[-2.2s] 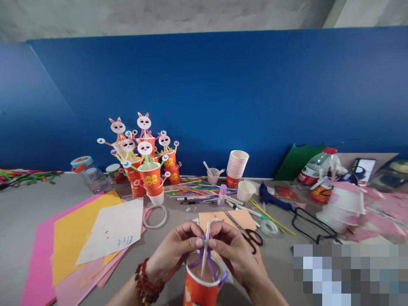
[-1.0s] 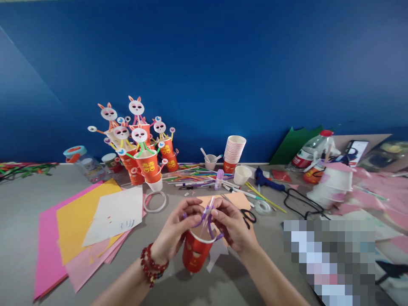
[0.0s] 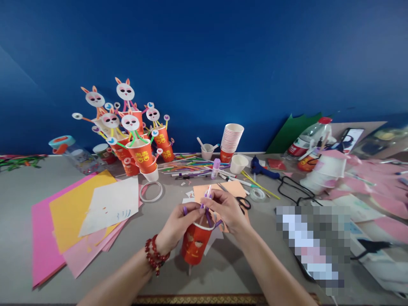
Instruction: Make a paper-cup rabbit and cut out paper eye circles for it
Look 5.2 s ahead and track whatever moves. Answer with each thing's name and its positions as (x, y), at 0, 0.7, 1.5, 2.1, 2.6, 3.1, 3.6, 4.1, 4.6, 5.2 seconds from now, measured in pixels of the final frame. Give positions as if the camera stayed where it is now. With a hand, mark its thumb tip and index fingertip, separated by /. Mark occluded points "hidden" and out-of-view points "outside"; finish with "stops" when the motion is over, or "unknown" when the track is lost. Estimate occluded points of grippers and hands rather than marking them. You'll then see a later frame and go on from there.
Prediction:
red paper cup with purple straw arms: (196, 241) (196, 240) (196, 231) (197, 224) (184, 249) (189, 244) (189, 241) (188, 242) (184, 245) (183, 244)
paper rabbit face: hidden hidden hidden hidden (212, 195) (210, 194) (203, 193) (191, 199) (186, 197) (183, 195)
left hand: (207, 209)/(211, 217) (201, 205)/(205, 201) (197, 211)/(207, 193) (197, 210)/(205, 198) (192, 208)/(192, 209) (194, 211)/(192, 212) (191, 209)/(191, 210) (192, 209)/(193, 200) (188, 210)/(189, 204) (186, 206)/(192, 203)
right hand: (202, 199)/(208, 205) (206, 193)/(206, 190) (207, 205)/(203, 205) (210, 204)/(207, 207) (237, 196)/(242, 205) (213, 197)/(213, 192) (210, 190)/(210, 191) (197, 193)/(200, 191) (192, 188)/(193, 182) (186, 189)/(187, 182)

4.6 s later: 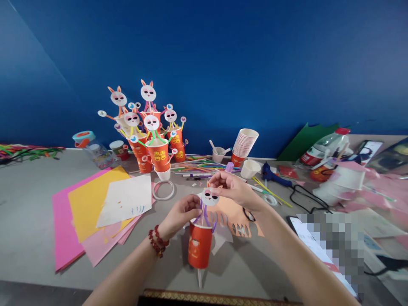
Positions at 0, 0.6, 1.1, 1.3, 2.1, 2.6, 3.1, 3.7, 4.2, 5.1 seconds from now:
paper rabbit face: (210, 196) (204, 195) (202, 199) (202, 199) (201, 200) (201, 199) (201, 199) (200, 199) (199, 198) (204, 198)
left hand: (204, 210)/(204, 204) (202, 206)/(207, 203) (200, 206)/(203, 206) (200, 206)/(203, 207) (205, 206)/(206, 206) (205, 206)/(205, 207) (199, 202)/(201, 208) (204, 204)/(205, 207) stops
right hand: (210, 189)/(210, 183) (203, 189)/(203, 182) (202, 192)/(201, 184) (202, 192)/(201, 183) (200, 193)/(200, 185) (200, 193)/(198, 185) (198, 192)/(196, 184) (199, 192)/(196, 185) (199, 191)/(196, 184) (204, 205)/(206, 206)

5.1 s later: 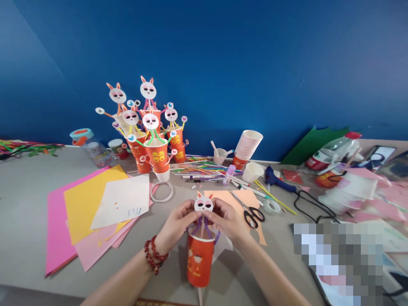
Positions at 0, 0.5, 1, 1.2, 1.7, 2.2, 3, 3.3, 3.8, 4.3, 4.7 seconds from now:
red paper cup with purple straw arms: (200, 258) (199, 261) (197, 263) (198, 262) (200, 264) (200, 263) (201, 264) (201, 264) (199, 264) stops
left hand: (204, 211)/(205, 206) (204, 211)/(203, 211) (204, 211)/(203, 210) (202, 210)/(202, 208) (201, 210)/(202, 207) (201, 210)/(202, 207) (200, 210)/(201, 207) (201, 210)/(201, 207) (198, 203)/(199, 208) (200, 203)/(199, 212) (200, 204)/(200, 211)
right hand: (203, 211)/(206, 211) (205, 211)/(209, 215) (204, 213)/(207, 215) (203, 211)/(205, 213) (203, 212)/(207, 214) (203, 212)/(209, 215) (203, 212)/(209, 216) (203, 213)/(208, 216) (200, 214)/(207, 218) stops

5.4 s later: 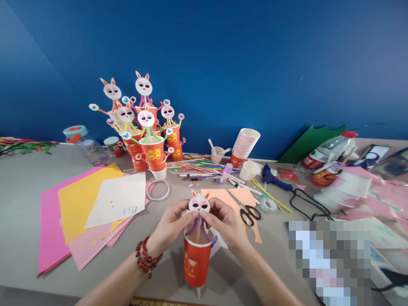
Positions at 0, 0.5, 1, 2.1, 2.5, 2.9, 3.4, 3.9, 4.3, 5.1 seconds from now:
red paper cup with purple straw arms: (197, 258) (198, 257) (199, 241) (197, 223) (198, 222) (188, 206) (173, 210) (172, 202) (171, 198) (178, 199)
paper rabbit face: (199, 205) (200, 203) (212, 194) (203, 181) (204, 179) (199, 168) (185, 176) (181, 174) (186, 172) (202, 188)
left hand: (198, 210)/(202, 208) (197, 210)/(199, 210) (188, 207)/(199, 198) (202, 221)/(199, 195) (204, 223)/(199, 197) (194, 205)/(191, 192) (174, 208)/(169, 197) (171, 199)/(165, 182) (179, 229)/(188, 224) (177, 206)/(179, 184)
right hand: (202, 211)/(206, 214) (202, 210)/(208, 215) (212, 201)/(217, 208) (201, 211)/(198, 200) (203, 208)/(201, 197) (219, 195)/(213, 190) (212, 198)/(209, 202) (207, 203)/(206, 210) (211, 201)/(209, 206) (231, 212)/(229, 218)

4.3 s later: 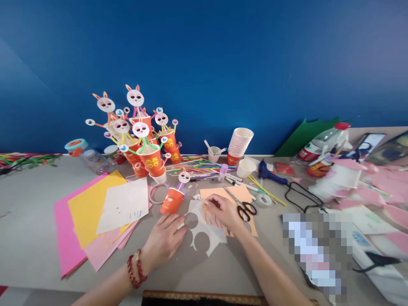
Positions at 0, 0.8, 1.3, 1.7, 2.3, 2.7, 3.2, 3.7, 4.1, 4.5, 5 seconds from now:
red paper cup with purple straw arms: (172, 202) (178, 203) (163, 194) (165, 192) (171, 201) stops
paper rabbit face: (184, 177) (199, 191) (181, 175) (184, 173) (189, 180) stops
white paper with circular cutouts: (204, 230) (204, 230) (204, 230) (204, 230) (209, 225) (214, 231) (213, 238) (214, 238) (215, 239) (213, 241) (213, 231)
left hand: (181, 230)/(189, 225) (178, 209)/(178, 189) (163, 198)/(160, 183) (166, 197)/(161, 180) (197, 272)/(208, 233) (202, 286)/(214, 243) (198, 263)/(204, 230) (200, 263)/(203, 226) (206, 267)/(208, 230) (199, 259)/(201, 225) (198, 260)/(208, 234)
right hand: (208, 202)/(207, 207) (227, 212)/(226, 217) (224, 212)/(223, 219) (226, 213)/(225, 219) (218, 230)/(214, 215) (217, 226)/(214, 211) (217, 226)/(214, 211) (220, 223)/(214, 210) (221, 223)/(214, 210) (220, 224)/(214, 211) (262, 200)/(261, 191)

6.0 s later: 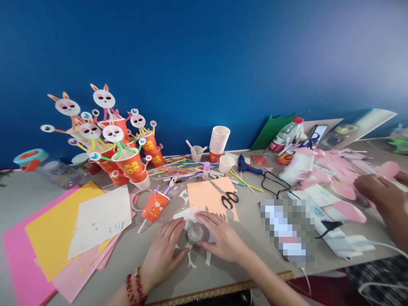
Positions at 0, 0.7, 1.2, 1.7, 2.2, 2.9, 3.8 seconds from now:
black and clear pen: hidden hidden hidden (178, 161) (197, 230) (274, 223) (213, 227)
black pen cap: hidden hidden hidden (170, 156) (178, 235) (164, 244) hidden
left hand: (185, 247)/(186, 222) (182, 241)/(180, 247) (179, 239)/(182, 245) (172, 238)/(176, 226) (175, 238)/(180, 234) (167, 233)/(163, 256) (197, 247)/(196, 224)
right hand: (201, 240)/(196, 216) (201, 176)/(201, 184) unknown

